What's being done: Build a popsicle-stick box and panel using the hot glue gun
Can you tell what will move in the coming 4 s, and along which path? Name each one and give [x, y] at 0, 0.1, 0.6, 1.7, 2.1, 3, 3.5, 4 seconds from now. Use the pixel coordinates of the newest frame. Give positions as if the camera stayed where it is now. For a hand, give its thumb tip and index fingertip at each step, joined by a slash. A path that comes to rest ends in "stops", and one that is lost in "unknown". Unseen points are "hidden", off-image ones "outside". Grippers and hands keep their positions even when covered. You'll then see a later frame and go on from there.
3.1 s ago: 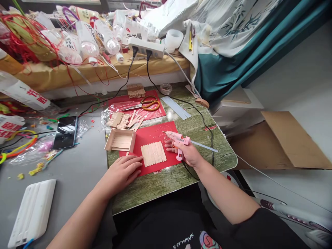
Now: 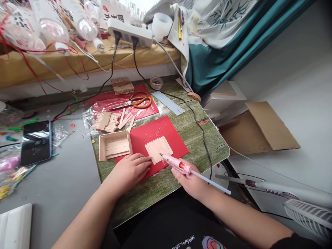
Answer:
pink hot glue gun: [177, 165] [176, 162] [166, 163] [164, 161] [166, 161] [171, 158] [173, 157] [175, 156]
right hand: [173, 169]/[175, 171] [172, 169]/[177, 171] [167, 168]/[171, 171] [165, 167]/[169, 170] [166, 165]/[173, 169] [172, 164]/[178, 167] [174, 162]/[181, 166] [176, 161]/[183, 165]

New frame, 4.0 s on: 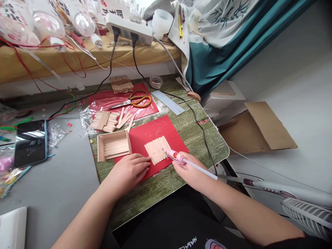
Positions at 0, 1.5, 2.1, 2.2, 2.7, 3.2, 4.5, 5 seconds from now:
pink hot glue gun: [175, 156] [183, 152] [180, 144] [179, 141] [170, 137] [168, 138] [169, 140] [170, 143]
right hand: [176, 161]/[184, 166] [183, 158]/[175, 152] [181, 150]/[182, 151] [179, 148]/[179, 147] [167, 143]/[161, 141] [165, 144]/[159, 141] [166, 146]/[161, 144] [166, 148]/[160, 146]

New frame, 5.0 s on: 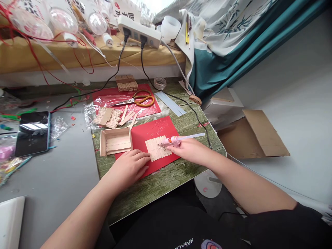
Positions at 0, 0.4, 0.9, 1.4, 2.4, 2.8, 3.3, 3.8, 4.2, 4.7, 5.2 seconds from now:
pink hot glue gun: [171, 142] [172, 143] [174, 146] [173, 144] [173, 141] [174, 146] [173, 146] [174, 147] [175, 149] stops
right hand: [168, 147]/[161, 144] [169, 149]/[163, 145] [170, 151]/[163, 149] [169, 150]/[162, 147] [169, 145]/[162, 141] [170, 151]/[163, 148] [170, 151]/[163, 148] [170, 152]/[163, 149] [170, 154]/[163, 151] stops

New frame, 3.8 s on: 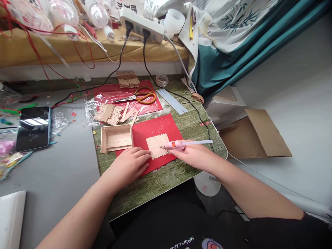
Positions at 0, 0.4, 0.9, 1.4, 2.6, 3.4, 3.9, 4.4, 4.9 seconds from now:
pink hot glue gun: [175, 145] [176, 147] [175, 146] [176, 148] [177, 150] [177, 148] [181, 134] [184, 128] [182, 131]
right hand: [171, 150]/[164, 147] [172, 152]/[164, 149] [172, 151]/[164, 147] [172, 153]/[165, 149] [172, 155]/[165, 152] [173, 153]/[165, 148] [176, 138]/[173, 138] [181, 133]/[182, 138] [180, 136]/[182, 138]

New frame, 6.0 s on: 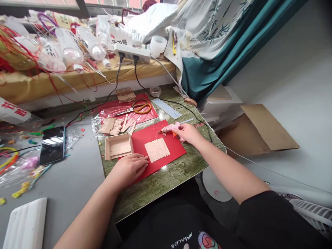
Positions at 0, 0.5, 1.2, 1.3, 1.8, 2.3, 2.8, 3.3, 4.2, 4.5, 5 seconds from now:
flat popsicle-stick panel: [157, 150] [157, 150] [157, 150] [157, 150] [153, 153] [153, 153] [150, 163] stops
left hand: [145, 166]/[150, 164] [144, 165]/[145, 166] [139, 178]/[142, 173] [126, 171]/[128, 164] [147, 171]/[144, 164] [152, 171]/[146, 159] [147, 186]/[142, 174] [142, 180]/[139, 170] [135, 181]/[134, 174] [137, 187]/[141, 181] [136, 187]/[140, 184]
right hand: [171, 129]/[178, 133] [180, 136]/[181, 137] [169, 160]/[166, 149] [169, 160]/[166, 150] [171, 161]/[166, 156] [174, 156]/[169, 151] [169, 158]/[165, 154] [171, 151]/[165, 149] [164, 151]/[160, 148] [156, 148]/[154, 148] [161, 124]/[159, 125]

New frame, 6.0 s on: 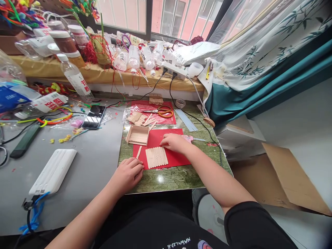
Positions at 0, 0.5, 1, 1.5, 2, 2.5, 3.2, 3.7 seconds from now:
left hand: [142, 170]/[144, 169] [141, 170]/[144, 169] [141, 170]/[140, 172] [153, 191]/[153, 183] [152, 185]/[154, 181] [154, 186]/[153, 189] [147, 182]/[150, 178] [147, 177]/[150, 175]
right hand: [164, 146]/[161, 147] [172, 153]/[168, 152] [168, 162]/[167, 160] [169, 163]/[167, 162] [184, 156]/[183, 152] [194, 152]/[191, 149] [172, 171]/[171, 159] [171, 166]/[169, 160]

